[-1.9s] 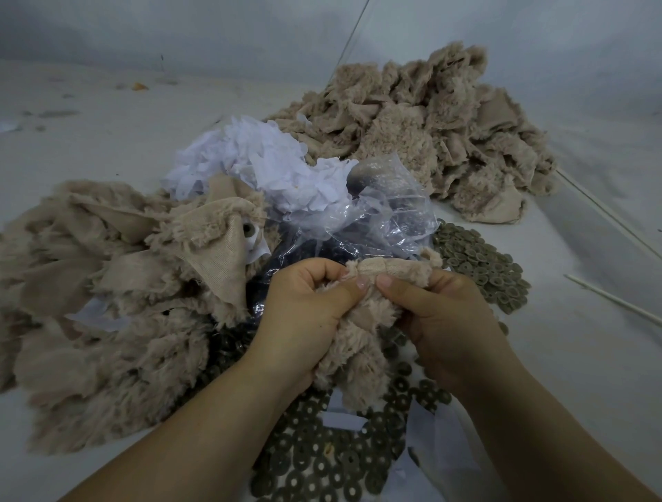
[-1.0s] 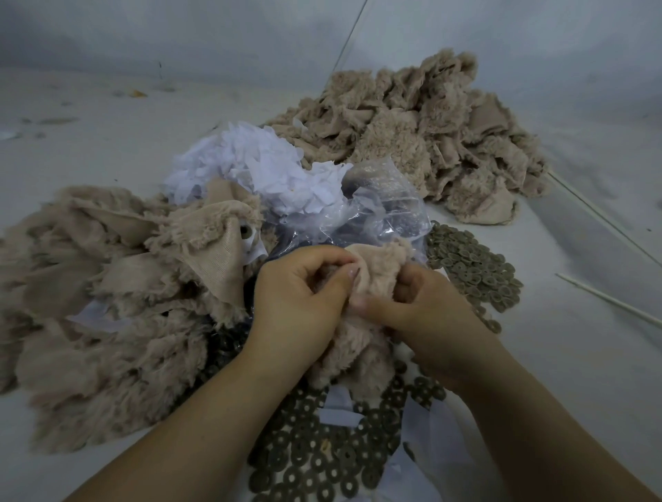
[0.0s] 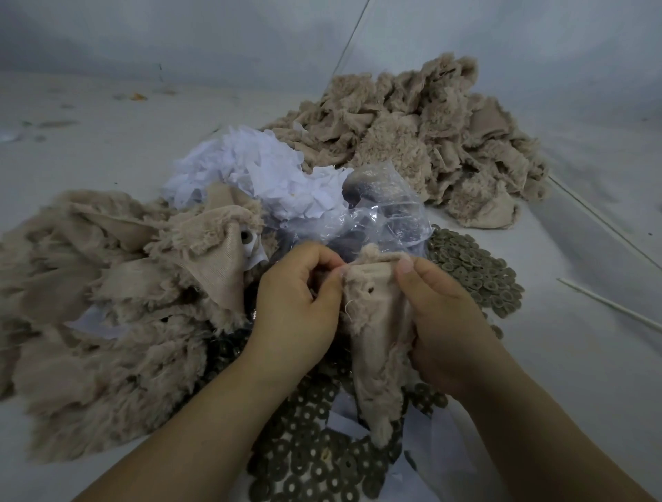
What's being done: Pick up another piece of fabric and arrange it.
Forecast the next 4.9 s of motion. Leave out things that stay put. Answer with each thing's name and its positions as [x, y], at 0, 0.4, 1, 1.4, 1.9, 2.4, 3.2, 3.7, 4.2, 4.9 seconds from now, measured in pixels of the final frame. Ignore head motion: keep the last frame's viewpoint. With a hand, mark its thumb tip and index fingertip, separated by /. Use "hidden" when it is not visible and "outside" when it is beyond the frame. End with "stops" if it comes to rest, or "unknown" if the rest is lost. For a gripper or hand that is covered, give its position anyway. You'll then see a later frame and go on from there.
beige plush fabric piece: [376, 331] [384, 330] [373, 305] [369, 323] [373, 325] [376, 322] [374, 331] [347, 303] [345, 309] [360, 314]
left hand: [342, 267]/[349, 271] [363, 267]/[375, 257] [344, 262]/[345, 276] [339, 255]/[352, 246] [348, 262]/[364, 259] [355, 271]/[369, 268] [350, 275]/[370, 281] [325, 257]/[340, 260] [323, 261]/[341, 259] [341, 270]/[355, 269]
right hand: [397, 262]/[370, 268] [394, 262]/[373, 268] [375, 277]/[356, 265] [364, 284]/[334, 283] [368, 281]/[336, 281] [373, 274]/[337, 285] [367, 288]/[339, 293] [384, 278]/[382, 297] [379, 279]/[372, 289] [364, 288]/[351, 282]

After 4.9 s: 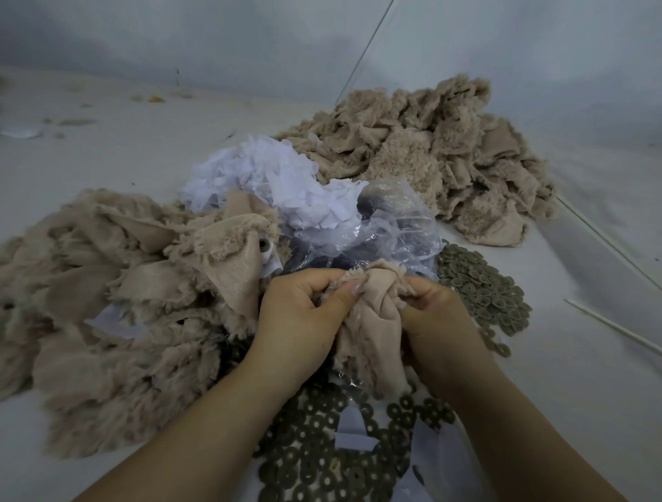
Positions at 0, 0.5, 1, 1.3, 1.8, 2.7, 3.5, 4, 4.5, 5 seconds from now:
left hand: [356, 282]/[371, 282] [363, 288]/[371, 282] [361, 288]/[367, 292] [359, 287]/[369, 284] [362, 288]/[368, 288] [370, 292]/[366, 284] [372, 300]/[368, 288] [359, 292]/[365, 286] [370, 298]/[363, 291] [373, 311]/[367, 296]
right hand: [377, 300]/[364, 294] [375, 300]/[364, 300] [374, 294]/[360, 295] [376, 290]/[360, 292] [377, 288]/[368, 291] [370, 290]/[365, 292] [376, 292]/[362, 303] [374, 288]/[362, 295] [372, 287]/[371, 311] [375, 292]/[365, 309]

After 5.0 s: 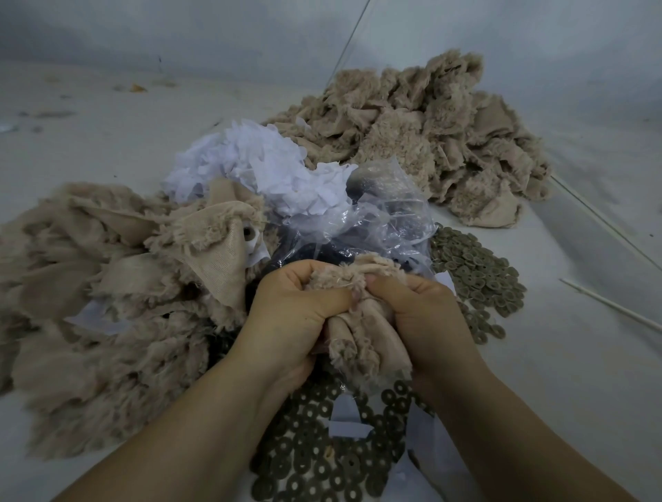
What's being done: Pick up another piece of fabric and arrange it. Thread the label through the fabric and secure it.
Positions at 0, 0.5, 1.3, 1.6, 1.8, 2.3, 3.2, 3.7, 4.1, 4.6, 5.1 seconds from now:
beige plush fabric piece: [364, 319] [366, 308] [369, 349] [371, 350] [376, 360] [370, 352] [375, 360] [368, 359] stops
left hand: [363, 297]/[358, 282] [343, 279]/[351, 246] [358, 317]/[378, 284] [358, 308]/[378, 263] [408, 301]/[364, 287] [361, 289]/[371, 289] [353, 292]/[361, 304] [349, 294]/[354, 304] [351, 295]/[354, 302] [353, 297]/[356, 304] [352, 296]/[354, 293]
right hand: [365, 278]/[356, 295] [370, 269]/[356, 268] [377, 291]/[350, 297] [383, 302]/[357, 295] [385, 299]/[364, 300] [375, 301]/[354, 296] [449, 304]/[444, 305] [458, 306]/[451, 309] [457, 306]/[439, 300] [441, 305]/[438, 300] [441, 307]/[451, 310]

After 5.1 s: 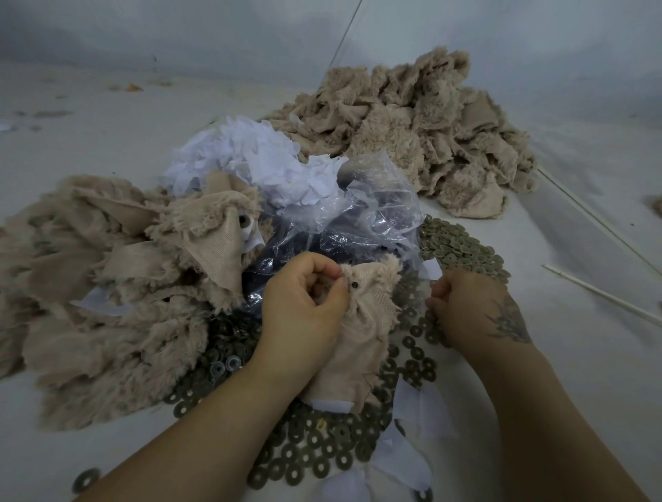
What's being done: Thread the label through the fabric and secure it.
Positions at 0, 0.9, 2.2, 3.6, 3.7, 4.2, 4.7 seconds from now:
right hand: [430, 292]/[438, 296] [433, 303]/[436, 300] [356, 276]/[352, 272] [361, 282]/[361, 269] [362, 284]/[365, 266] [356, 285]/[361, 265] [356, 287]/[358, 269]

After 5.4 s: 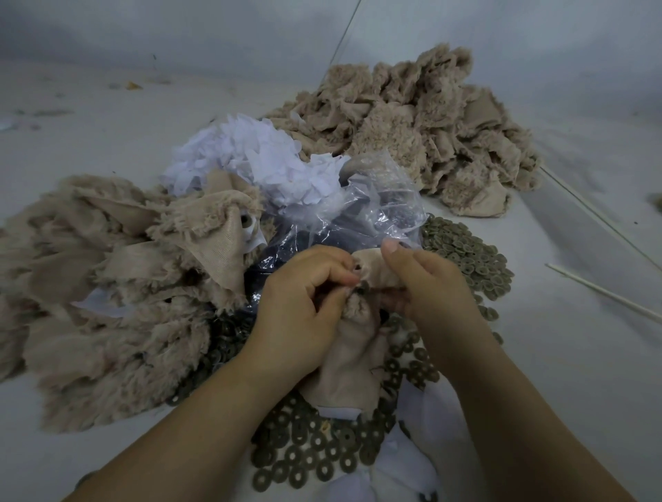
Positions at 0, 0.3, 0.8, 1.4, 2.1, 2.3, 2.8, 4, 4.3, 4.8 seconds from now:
beige plush fabric piece: [352, 340] [351, 340] [341, 336] [335, 336] [334, 340] stops
white fabric label strip: hidden hidden hidden [340, 176] [350, 205] [359, 197] [348, 182] [395, 190] [385, 197] [388, 239]
small dark washer: [361, 289] [351, 293] [357, 298] [351, 298] [353, 301] [352, 300] [350, 301] [350, 294] [350, 294] hidden
left hand: [341, 285]/[355, 281] [332, 281]/[350, 278] [317, 222]/[333, 220] [328, 172]/[326, 186] [341, 190]/[340, 198] [342, 180]/[339, 191] [343, 139]/[354, 156] [329, 191]/[342, 189] [365, 179]/[357, 186] [378, 240]/[382, 220]
right hand: [378, 242]/[371, 268] [372, 266]/[347, 283] [370, 269]/[346, 284] [365, 268]/[339, 282] [367, 269]/[341, 283] [367, 269]/[340, 282] [366, 273]/[343, 286] [459, 186]/[449, 190] [438, 206]/[426, 206] [410, 250]/[405, 253]

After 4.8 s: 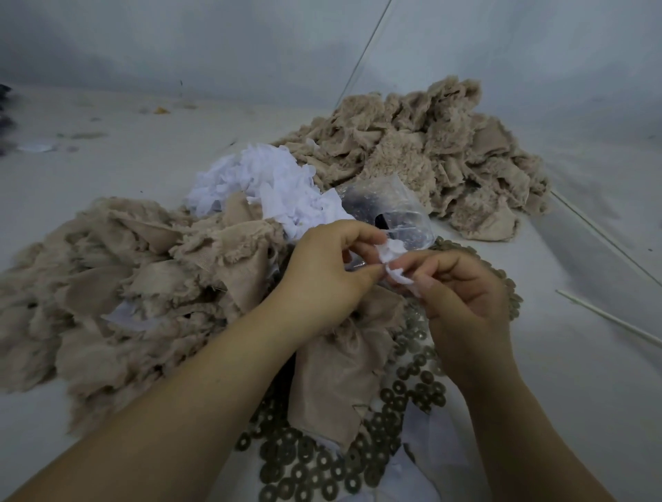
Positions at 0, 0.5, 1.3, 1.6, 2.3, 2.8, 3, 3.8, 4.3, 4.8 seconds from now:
white fabric label strip: [395, 264] [407, 285] [395, 293] [387, 285] [371, 316] [380, 297] [368, 306] [366, 324] [354, 354] [363, 335]
left hand: [386, 264]/[390, 246] [382, 300]/[388, 299] [296, 303]/[320, 288] [396, 300]/[382, 293] [371, 282]/[372, 265] [343, 281]/[346, 268] [333, 269]/[345, 260] [355, 296]/[366, 298] [361, 339]/[347, 342] [354, 311]/[346, 313]
right hand: [416, 276]/[412, 279] [403, 270]/[394, 284] [403, 266]/[394, 274] [388, 273]/[371, 280] [379, 278]/[358, 288] [389, 273]/[379, 280] [368, 302]/[366, 284] [393, 300]/[378, 303] [375, 286]/[392, 303] [356, 292]/[365, 309]

